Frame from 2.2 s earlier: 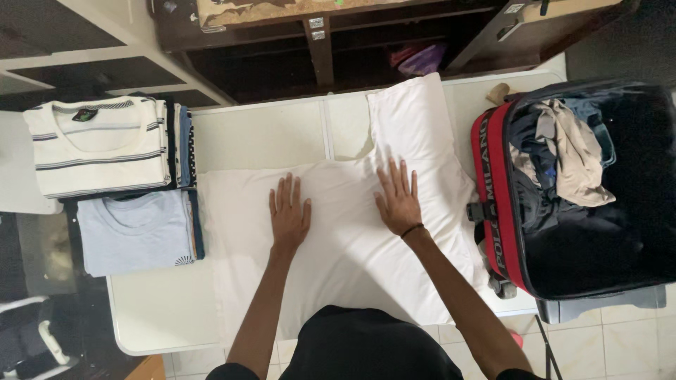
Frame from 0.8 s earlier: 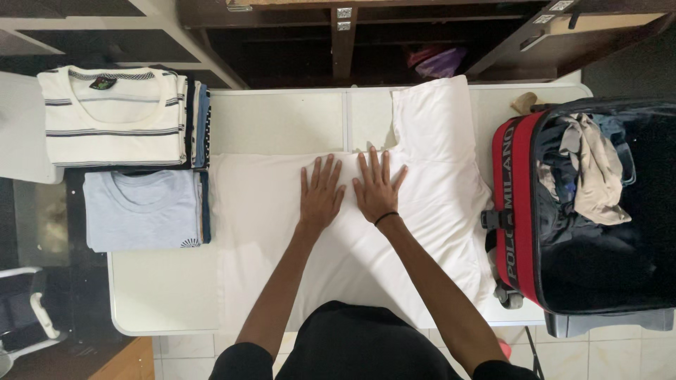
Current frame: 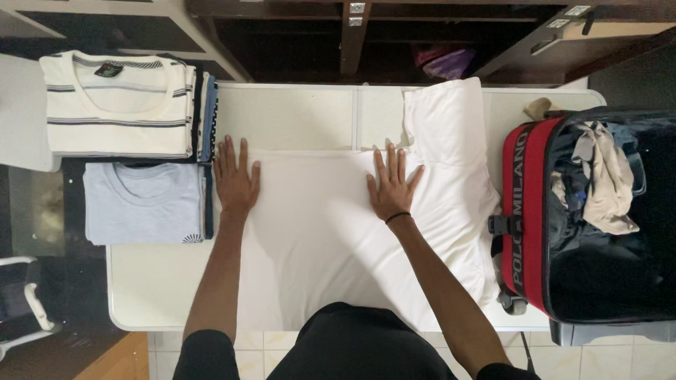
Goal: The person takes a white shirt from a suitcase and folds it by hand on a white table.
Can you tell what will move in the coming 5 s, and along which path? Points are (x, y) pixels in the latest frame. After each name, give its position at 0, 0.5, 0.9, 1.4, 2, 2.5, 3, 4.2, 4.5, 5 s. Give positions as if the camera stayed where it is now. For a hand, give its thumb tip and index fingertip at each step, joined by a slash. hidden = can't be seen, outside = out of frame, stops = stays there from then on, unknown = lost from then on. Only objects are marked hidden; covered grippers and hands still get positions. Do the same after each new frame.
white T-shirt: (349, 224) (358, 231) (361, 245) (363, 257) (368, 270) (367, 278) (362, 278) (347, 262) (354, 247) (352, 241)
left hand: (256, 163)/(242, 139) (283, 222)/(271, 199) (268, 252)/(251, 230) (326, 296)/(318, 271) (333, 315)/(322, 291) (315, 332)/(301, 307) (313, 334)/(300, 313) (345, 274)/(339, 250) (330, 233)/(324, 208) (275, 200)/(263, 177)
right hand: (370, 176)/(378, 150) (421, 219)/(432, 195) (469, 244)/(488, 221) (407, 280)/(421, 253) (457, 295)/(474, 272) (418, 315)/(428, 289) (414, 323)/(423, 296) (349, 268)/(354, 242) (377, 228)/(387, 202) (447, 198)/(466, 177)

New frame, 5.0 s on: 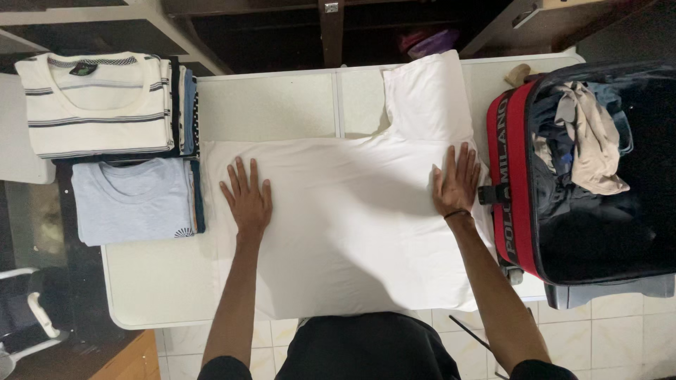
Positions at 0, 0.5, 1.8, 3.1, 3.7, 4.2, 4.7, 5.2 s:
white T-shirt: (345, 216) (346, 213) (347, 211) (347, 209) (346, 216) (347, 223) (348, 227) (353, 241)
left hand: (266, 181)/(252, 160) (359, 177)/(357, 152) (348, 163)/(340, 137) (245, 157)/(228, 135) (301, 200)/(290, 175) (257, 205)/(241, 184) (320, 262)/(310, 238) (277, 276)/(259, 257)
right hand: (436, 168)/(453, 145) (360, 179)/(367, 153) (412, 164)/(427, 137) (363, 164)/(370, 135) (367, 210)/(373, 182) (446, 187)/(462, 163) (388, 250)/(395, 223) (460, 252)/(478, 226)

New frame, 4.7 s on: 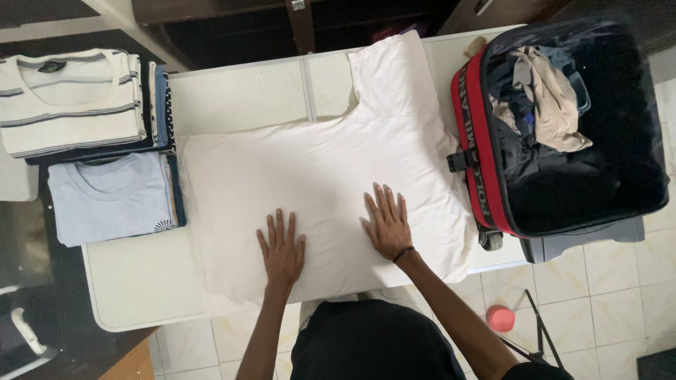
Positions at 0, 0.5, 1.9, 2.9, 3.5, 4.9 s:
white T-shirt: (325, 201) (331, 213) (330, 228) (312, 225) (315, 223) (328, 194)
left hand: (301, 236)/(289, 214) (260, 254)/(241, 236) (242, 296)/(220, 281) (206, 322)/(188, 308) (281, 263)/(267, 243) (232, 155)/(210, 137)
right hand: (366, 219)/(371, 192) (436, 215)/(450, 188) (437, 255)/(449, 230) (335, 269)/(332, 244) (327, 256)/(324, 230) (407, 134)/(422, 109)

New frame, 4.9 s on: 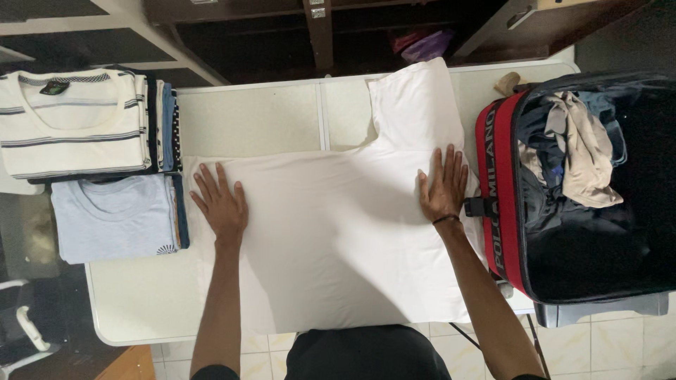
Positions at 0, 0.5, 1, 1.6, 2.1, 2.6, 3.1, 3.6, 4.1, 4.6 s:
left hand: (238, 185)/(216, 165) (377, 176)/(380, 149) (379, 170)/(382, 143) (376, 168)/(380, 139) (377, 167)/(380, 139) (376, 169)/(380, 140) (377, 172)/(377, 147) (377, 171)/(376, 147) (359, 166)/(364, 149) (359, 165)/(350, 149)
right hand: (422, 173)/(440, 148) (408, 161)/(421, 136) (399, 116)/(406, 89) (423, 58)/(439, 52) (426, 67)/(430, 58) (428, 100)/(427, 88) (403, 222)/(401, 213) (388, 174)/(396, 166) (375, 190)/(375, 178) (422, 181)/(451, 171)

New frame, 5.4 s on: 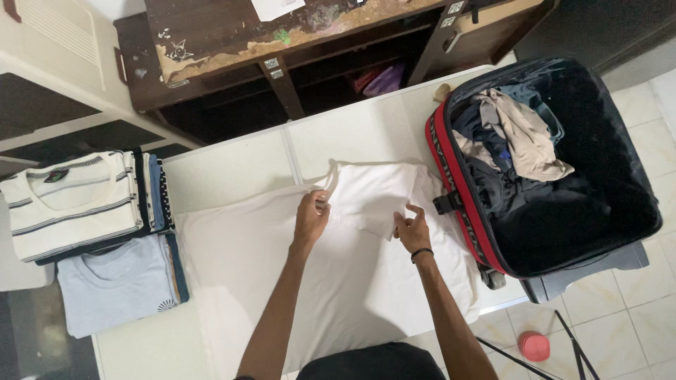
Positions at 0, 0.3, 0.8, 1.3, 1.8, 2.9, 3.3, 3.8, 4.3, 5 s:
white T-shirt: (330, 269) (328, 270) (330, 267) (329, 268) (331, 267) (332, 272) (330, 274) (331, 273) (327, 261) (316, 239)
left hand: (330, 202)/(325, 190) (330, 205)/(326, 192) (354, 202)/(356, 181) (355, 201)/(352, 176) (353, 240)/(353, 226) (356, 248)/(354, 240) (357, 244)/(354, 229) (330, 229)/(321, 206) (271, 215)/(257, 194) (227, 196)/(208, 178)
right hand: (395, 212)/(409, 207) (396, 221)/(410, 210) (390, 214)/(406, 193) (385, 190)/(400, 167) (388, 233)/(415, 218) (393, 251)/(403, 233) (381, 251)/(384, 245) (352, 220)/(356, 194) (359, 197)/(365, 172) (362, 171)/(374, 146)

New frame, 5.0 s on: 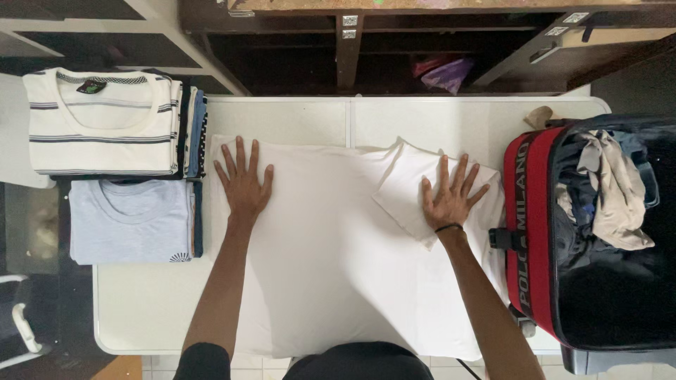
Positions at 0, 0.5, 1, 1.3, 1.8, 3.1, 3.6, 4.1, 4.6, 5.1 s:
white T-shirt: (354, 241) (350, 215) (346, 217) (350, 221) (355, 227) (366, 252) (364, 253) (364, 257) stops
left hand: (270, 167)/(254, 141) (263, 132)/(242, 104) (260, 125)/(236, 99) (291, 168)/(276, 141) (316, 264)/(306, 239) (280, 303)/(262, 281) (278, 305)/(260, 283) (277, 321)/(260, 299) (371, 328)/(366, 304) (317, 321)/(301, 298)
right hand: (424, 181)/(445, 156) (424, 151)/(444, 127) (429, 150)/(449, 126) (427, 163)/(446, 139) (383, 260)/(394, 233) (480, 280)/(510, 263) (478, 282)/(510, 266) (477, 300)/(506, 280) (386, 323)/(392, 296) (453, 321)/(475, 296)

